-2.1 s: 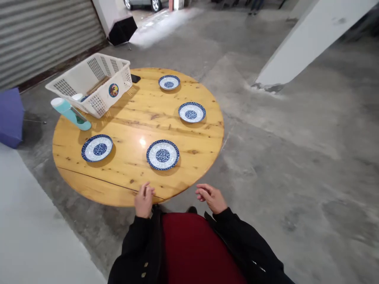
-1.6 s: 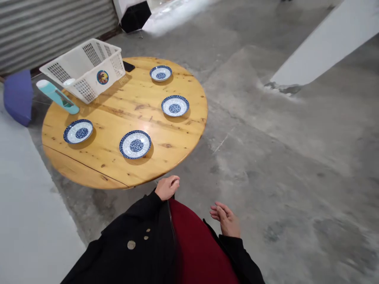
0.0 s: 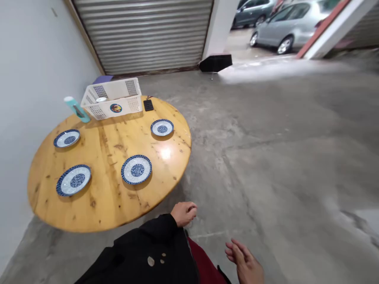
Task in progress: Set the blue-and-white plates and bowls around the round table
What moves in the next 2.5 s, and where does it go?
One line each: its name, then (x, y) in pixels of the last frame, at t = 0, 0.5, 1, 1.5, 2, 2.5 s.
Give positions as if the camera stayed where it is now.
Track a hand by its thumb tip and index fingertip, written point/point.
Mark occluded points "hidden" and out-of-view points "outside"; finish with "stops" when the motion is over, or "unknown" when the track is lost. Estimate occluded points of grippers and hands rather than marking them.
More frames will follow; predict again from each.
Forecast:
left hand: (193, 210)/(197, 213) (213, 170)/(217, 172) (220, 137)/(223, 138) (208, 108)/(209, 110) (194, 103)/(195, 105) (180, 96)/(181, 97)
right hand: (232, 242)/(230, 241) (233, 186)/(229, 191) unknown

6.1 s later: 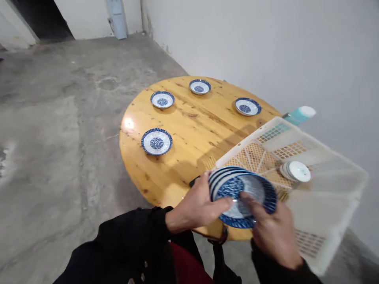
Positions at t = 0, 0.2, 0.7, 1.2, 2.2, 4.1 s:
blue-and-white bowl: (244, 199) (165, 208) (118, 197) (123, 151) (158, 119) (202, 113)
left hand: (235, 201)/(224, 174) (150, 212)/(153, 195) (106, 198)/(114, 192) (117, 142)/(122, 143) (154, 105)/(159, 111) unknown

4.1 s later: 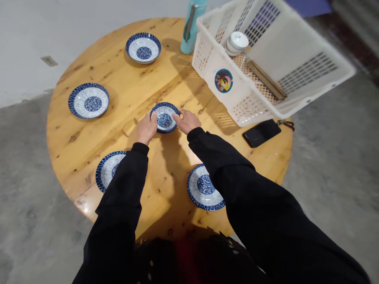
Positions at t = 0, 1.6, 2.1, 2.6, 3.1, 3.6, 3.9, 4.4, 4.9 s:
blue-and-white bowl: (165, 118) (199, 130) (217, 183) (216, 186) stops
right hand: (173, 115)/(175, 117) (215, 135)/(218, 144) unknown

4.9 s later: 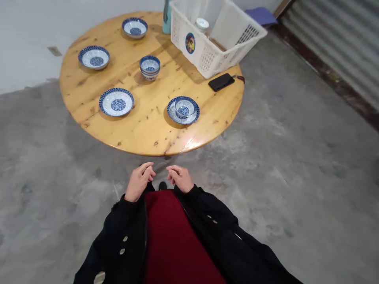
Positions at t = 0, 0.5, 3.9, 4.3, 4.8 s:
blue-and-white bowl: (150, 65) (150, 65) (149, 61) (121, 96) (116, 104)
left hand: (153, 168)/(155, 165) (94, 165)/(104, 162) unknown
right hand: (169, 170)/(166, 170) (121, 164)/(123, 165) (147, 71)/(147, 69) (121, 103)/(123, 102) (112, 109)/(117, 111)

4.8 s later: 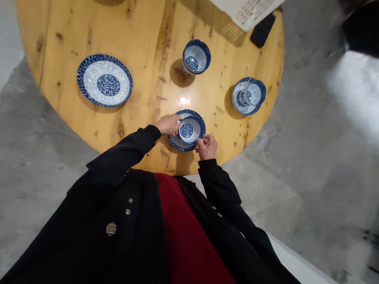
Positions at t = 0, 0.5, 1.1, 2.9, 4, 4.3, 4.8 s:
blue-and-white bowl: (196, 57) (196, 57) (196, 57) (171, 101) (129, 174) (105, 169) (13, 157)
right hand: (198, 139)/(202, 137) (196, 140)/(199, 140) (204, 136)/(204, 136) (179, 109)/(181, 110) (139, 179)/(143, 181) (116, 172)/(119, 176) (30, 165)/(30, 168)

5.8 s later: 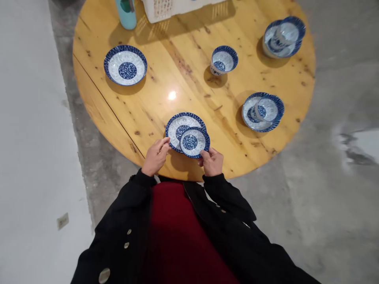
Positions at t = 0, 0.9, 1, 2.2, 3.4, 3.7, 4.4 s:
blue-and-white bowl: (194, 142) (187, 132) (187, 132) (187, 131) (182, 133) stops
blue-and-white bowl: (224, 60) (224, 60) (224, 60) (224, 60) (224, 60) (224, 60) (146, 72)
left hand: (168, 144)/(173, 139) (178, 119)/(177, 127) (178, 120)/(177, 127) (179, 119)/(179, 126) (160, 98)/(165, 101) (160, 102)/(166, 105) unknown
right hand: (201, 151)/(202, 155) (189, 144)/(191, 146) (190, 143)/(191, 146) (188, 144)/(190, 147) (215, 82)/(216, 86) (216, 63)/(216, 70) (139, 66)/(139, 66)

